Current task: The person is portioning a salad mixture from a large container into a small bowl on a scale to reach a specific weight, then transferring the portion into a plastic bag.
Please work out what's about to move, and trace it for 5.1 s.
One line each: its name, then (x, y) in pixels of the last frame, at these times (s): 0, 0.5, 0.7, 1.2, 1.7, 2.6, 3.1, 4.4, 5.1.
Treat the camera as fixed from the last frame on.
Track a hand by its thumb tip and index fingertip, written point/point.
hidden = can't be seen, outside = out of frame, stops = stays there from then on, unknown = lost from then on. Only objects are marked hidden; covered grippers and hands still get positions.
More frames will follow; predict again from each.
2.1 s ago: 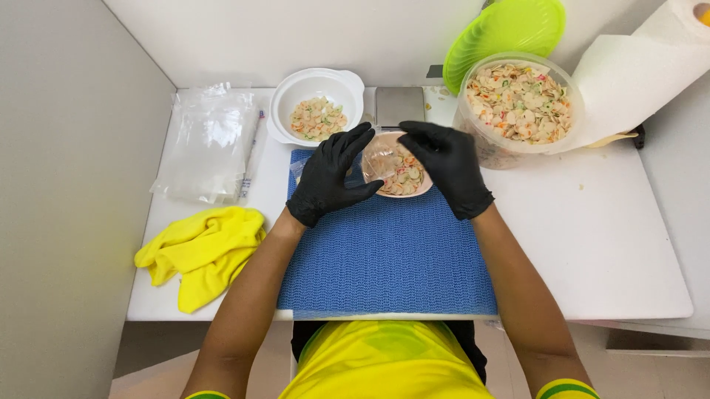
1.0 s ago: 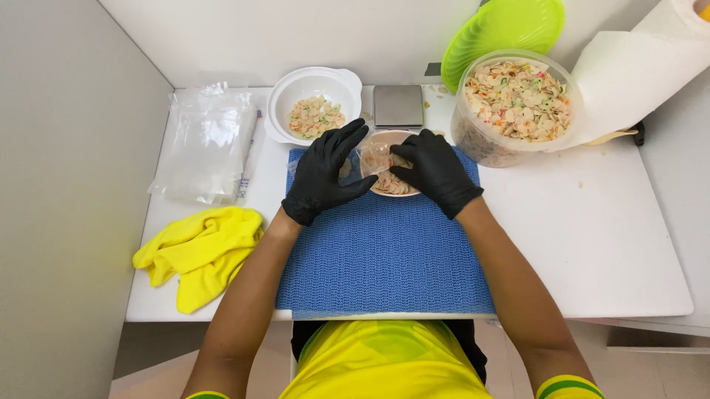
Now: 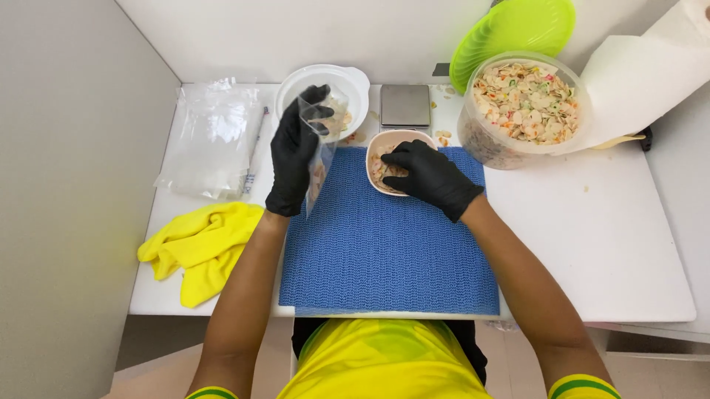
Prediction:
small clear plastic bag: (321, 150) (365, 164) stops
left hand: (315, 123)/(311, 88) (391, 187)/(387, 134) (388, 181)/(383, 128) (389, 185)/(385, 132) stops
right hand: (389, 181)/(384, 164) (411, 142)/(412, 133) (413, 145)/(413, 136) (404, 158)/(407, 150) (405, 158)/(406, 150) (398, 173)/(405, 166) (411, 149)/(419, 151) (408, 160)/(409, 154) (408, 168)/(412, 163)

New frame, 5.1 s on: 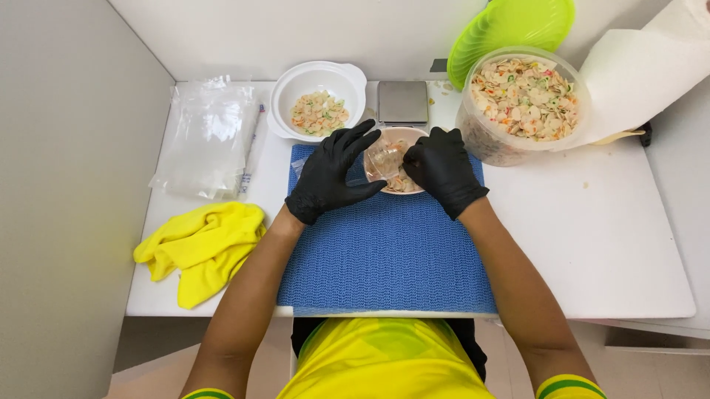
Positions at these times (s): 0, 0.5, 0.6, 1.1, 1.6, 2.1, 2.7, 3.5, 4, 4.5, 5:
left hand: (386, 186)/(381, 131) (387, 183)/(382, 129) (387, 185)/(382, 130) (387, 182)/(384, 129) (388, 184)/(384, 131) (378, 171)/(365, 118) (388, 182)/(380, 129) stops
right hand: (405, 166)/(409, 161) (402, 164)/(406, 154) (402, 166)/(408, 158) (408, 139)/(410, 135) (405, 141)/(408, 131) (398, 179)/(400, 161) (410, 140)/(403, 126) (404, 180)/(404, 170) (404, 142)/(409, 133) (405, 149)/(410, 143) (411, 164)/(413, 160)

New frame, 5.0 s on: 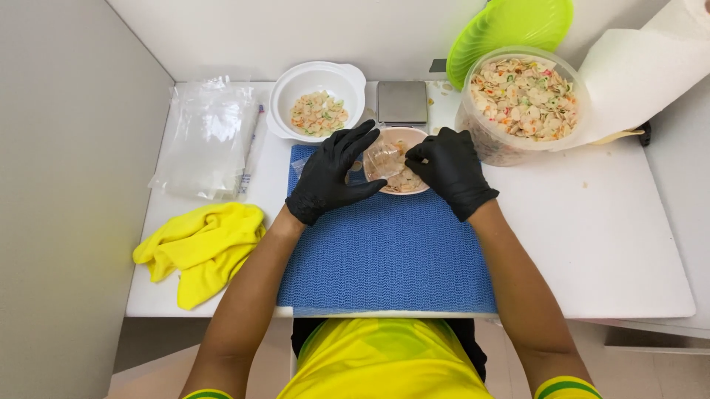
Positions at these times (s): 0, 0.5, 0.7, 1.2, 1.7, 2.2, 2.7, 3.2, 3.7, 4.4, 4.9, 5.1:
right hand: (410, 164)/(412, 161) (398, 175)/(402, 161) (396, 170)/(404, 164) (402, 151)/(405, 144) (405, 151)/(406, 148) (405, 165)/(405, 154) (399, 137)/(402, 126) (408, 159)/(404, 147) (400, 172)/(403, 168) (394, 177)/(399, 172) (409, 140)/(411, 135) (404, 176)/(405, 169)

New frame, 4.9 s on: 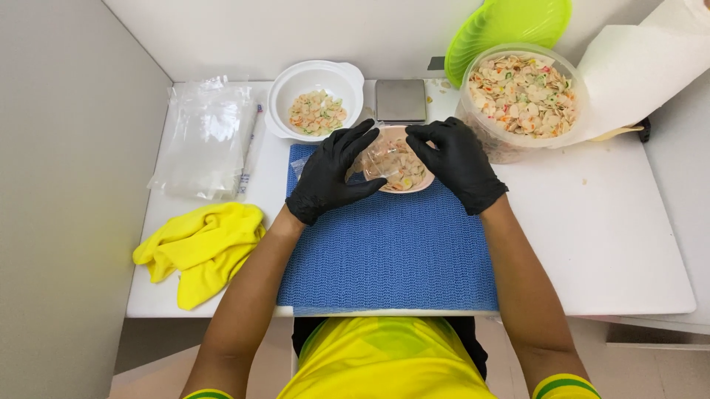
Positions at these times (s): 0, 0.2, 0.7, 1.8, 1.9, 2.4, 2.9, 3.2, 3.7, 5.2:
right hand: (408, 138)/(409, 134) (402, 174)/(404, 168) (397, 171)/(400, 157) (401, 147)/(404, 139) (396, 145)/(398, 135) (400, 157)/(405, 151) (401, 179)/(404, 172) (397, 136)/(401, 124) (402, 157)/(407, 148) (399, 170)/(405, 166)

